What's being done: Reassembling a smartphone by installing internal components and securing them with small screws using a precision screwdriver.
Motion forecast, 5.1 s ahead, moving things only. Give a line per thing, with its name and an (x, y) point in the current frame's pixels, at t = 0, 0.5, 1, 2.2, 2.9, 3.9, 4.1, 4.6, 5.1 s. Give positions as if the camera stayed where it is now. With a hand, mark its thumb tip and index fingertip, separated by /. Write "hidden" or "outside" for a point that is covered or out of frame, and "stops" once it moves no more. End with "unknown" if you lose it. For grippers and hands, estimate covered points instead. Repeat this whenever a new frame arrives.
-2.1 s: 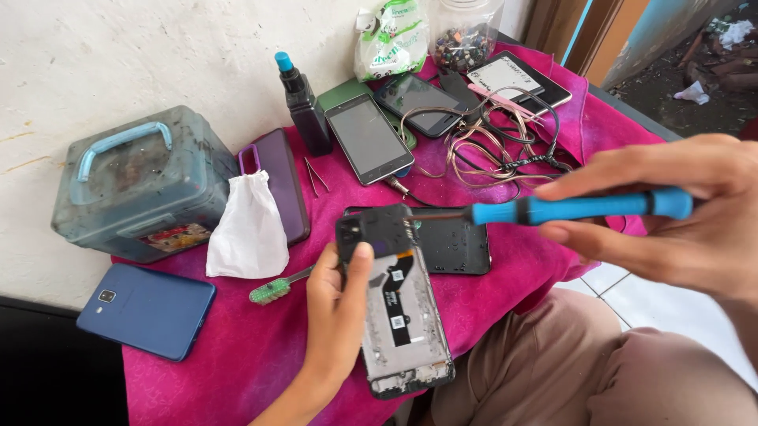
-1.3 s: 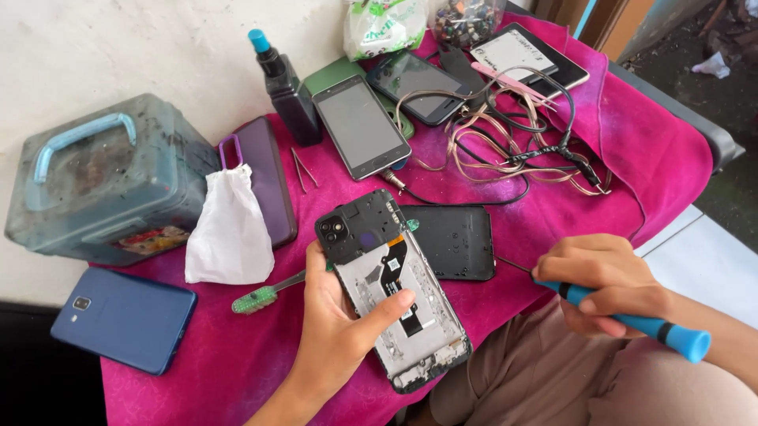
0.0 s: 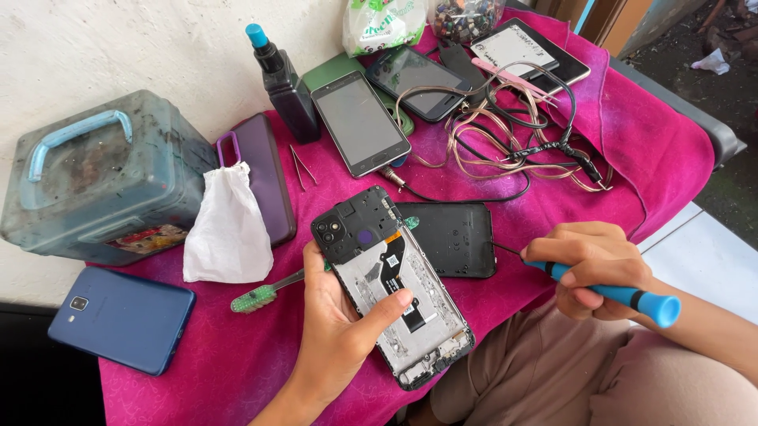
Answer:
blue precision screwdriver: (586, 282) (609, 220) (537, 225) (488, 219) (472, 233) (465, 231) (468, 232) (477, 229) (470, 239)
left hand: (409, 293)/(363, 229) (416, 301)/(361, 229) (415, 303)/(361, 231) (416, 304)/(363, 239) (413, 304)/(358, 245) (412, 304)/(355, 245) (411, 305)/(355, 244) (414, 305)/(356, 235) (408, 297)/(353, 237)
right hand: (584, 294)/(573, 281) (625, 221)/(607, 213) (517, 253)/(501, 236) (453, 242)/(454, 243) (439, 258)/(433, 259) (427, 257)/(437, 262) (428, 259)/(438, 264) (430, 261)/(446, 269) (431, 265)/(427, 257)

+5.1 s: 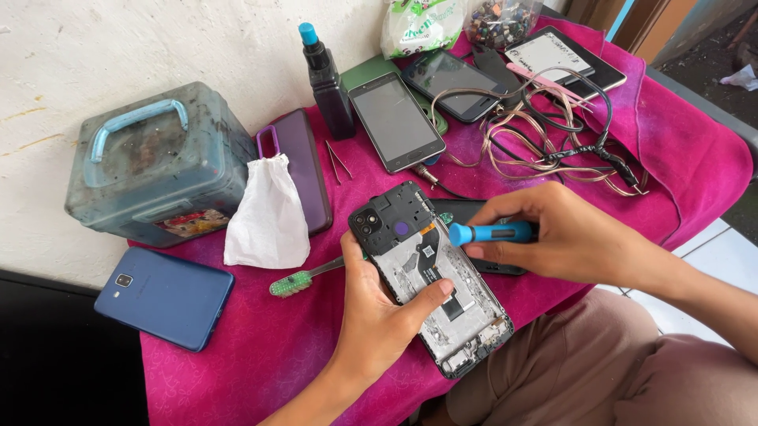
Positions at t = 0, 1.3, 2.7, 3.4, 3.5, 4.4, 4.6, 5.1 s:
blue precision screwdriver: (507, 232) (511, 293) (519, 300) (516, 232) stops
left hand: (450, 282)/(395, 225) (447, 275)/(391, 219) (450, 274)/(393, 224) (459, 282)/(414, 216) (457, 283)/(411, 212) stops
right hand: (468, 256)/(463, 249) (515, 301)/(486, 299) (526, 306)/(500, 303) (473, 244)/(483, 253) (469, 246)/(475, 257) (471, 255)/(482, 265) (474, 252)/(491, 264) (475, 250)/(476, 256)

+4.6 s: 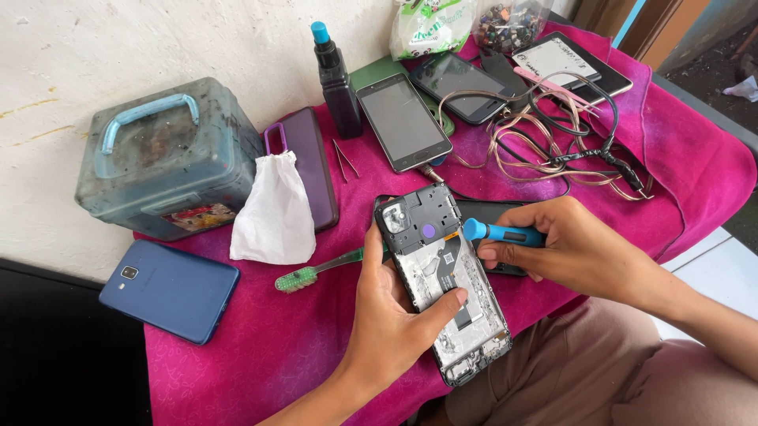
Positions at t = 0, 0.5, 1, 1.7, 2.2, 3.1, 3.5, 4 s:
blue precision screwdriver: (518, 235) (516, 237) (515, 239) (511, 239) (511, 239) (515, 235) (513, 231) (509, 187)
right hand: (478, 254)/(494, 266) (479, 252)/(479, 258) (480, 252)/(486, 263) (479, 254)/(483, 263) (483, 257)/(485, 264) (485, 257)/(480, 251) (485, 249)/(475, 247) (484, 199)/(485, 206)

